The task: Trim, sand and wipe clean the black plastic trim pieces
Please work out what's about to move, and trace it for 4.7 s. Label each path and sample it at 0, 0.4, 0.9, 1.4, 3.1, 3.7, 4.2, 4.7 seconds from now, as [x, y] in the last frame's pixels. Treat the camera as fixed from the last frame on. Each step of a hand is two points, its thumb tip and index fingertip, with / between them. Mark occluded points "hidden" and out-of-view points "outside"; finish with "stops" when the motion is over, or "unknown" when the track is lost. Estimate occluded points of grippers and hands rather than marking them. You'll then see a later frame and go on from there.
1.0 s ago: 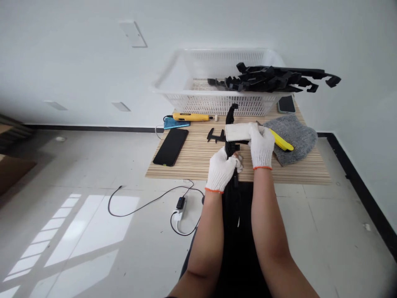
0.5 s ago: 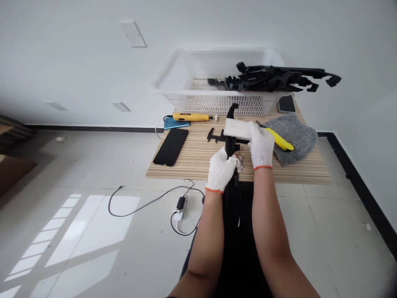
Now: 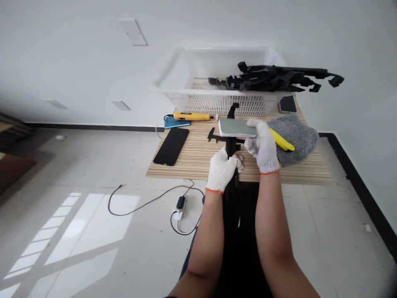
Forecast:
white and grey sanding block: [237, 127] [236, 128] [233, 130] [238, 124] [239, 127] [230, 136] [246, 127] [250, 130]
right hand: [250, 124]/[246, 126] [243, 130]/[245, 125] [242, 129]/[243, 124] [245, 131]/[244, 131] [244, 129]/[243, 119] [241, 130]/[239, 123] [255, 127]/[257, 116] [259, 129]/[265, 118]

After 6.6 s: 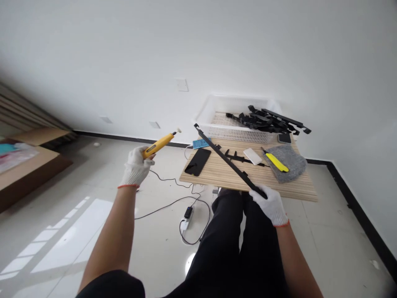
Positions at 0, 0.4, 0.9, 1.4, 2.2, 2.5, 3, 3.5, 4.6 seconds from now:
long black plastic trim piece: [230, 163] [213, 158] [198, 159] [199, 159] [201, 160] [201, 160] [204, 158] [205, 157] [207, 160]
yellow corded rotary tool: [158, 146] [128, 170] [141, 161] [152, 160] [161, 162] [169, 166] [186, 171] [197, 178] [170, 163]
left hand: [154, 159]/[152, 151] [133, 186]/[128, 180] [145, 171]/[139, 167] [153, 171]/[148, 167] [160, 174]/[156, 166] [167, 178]/[165, 168] [180, 187]/[180, 174] [190, 194]/[191, 180] [169, 174]/[168, 166]
right hand: [250, 191]/[250, 189] [226, 170]/[225, 173] [210, 168]/[209, 171] [210, 167]/[211, 172] [215, 154]/[209, 168] [216, 154]/[209, 168] [220, 153]/[211, 165] [227, 152]/[212, 164] [229, 156]/[216, 169]

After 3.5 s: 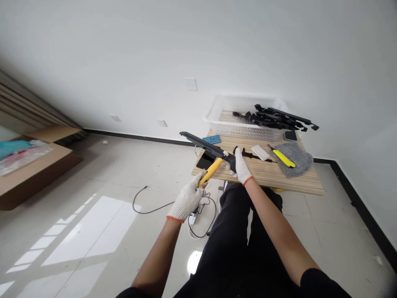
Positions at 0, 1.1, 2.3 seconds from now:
yellow corded rotary tool: [211, 171] [184, 156] [197, 156]
left hand: [204, 185]/[204, 173] [183, 167]/[182, 160] [192, 171]/[191, 160]
right hand: [238, 147]/[223, 158] [241, 150]/[227, 163] [249, 150]/[232, 159]

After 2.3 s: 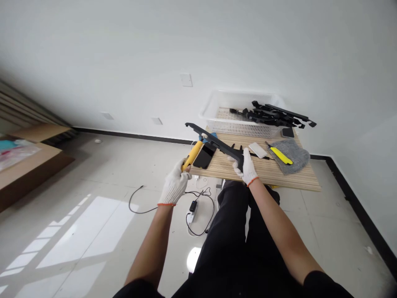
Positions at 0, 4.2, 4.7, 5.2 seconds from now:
long black plastic trim piece: [220, 146] [232, 167] [243, 170] [248, 176]
yellow corded rotary tool: [193, 155] [215, 133] stops
left hand: [188, 170]/[187, 159] [253, 207]/[249, 197] [249, 202]/[248, 203] [242, 187]/[252, 198]
right hand: [246, 148]/[229, 156] [245, 226]/[250, 217] [243, 219]/[243, 213] unknown

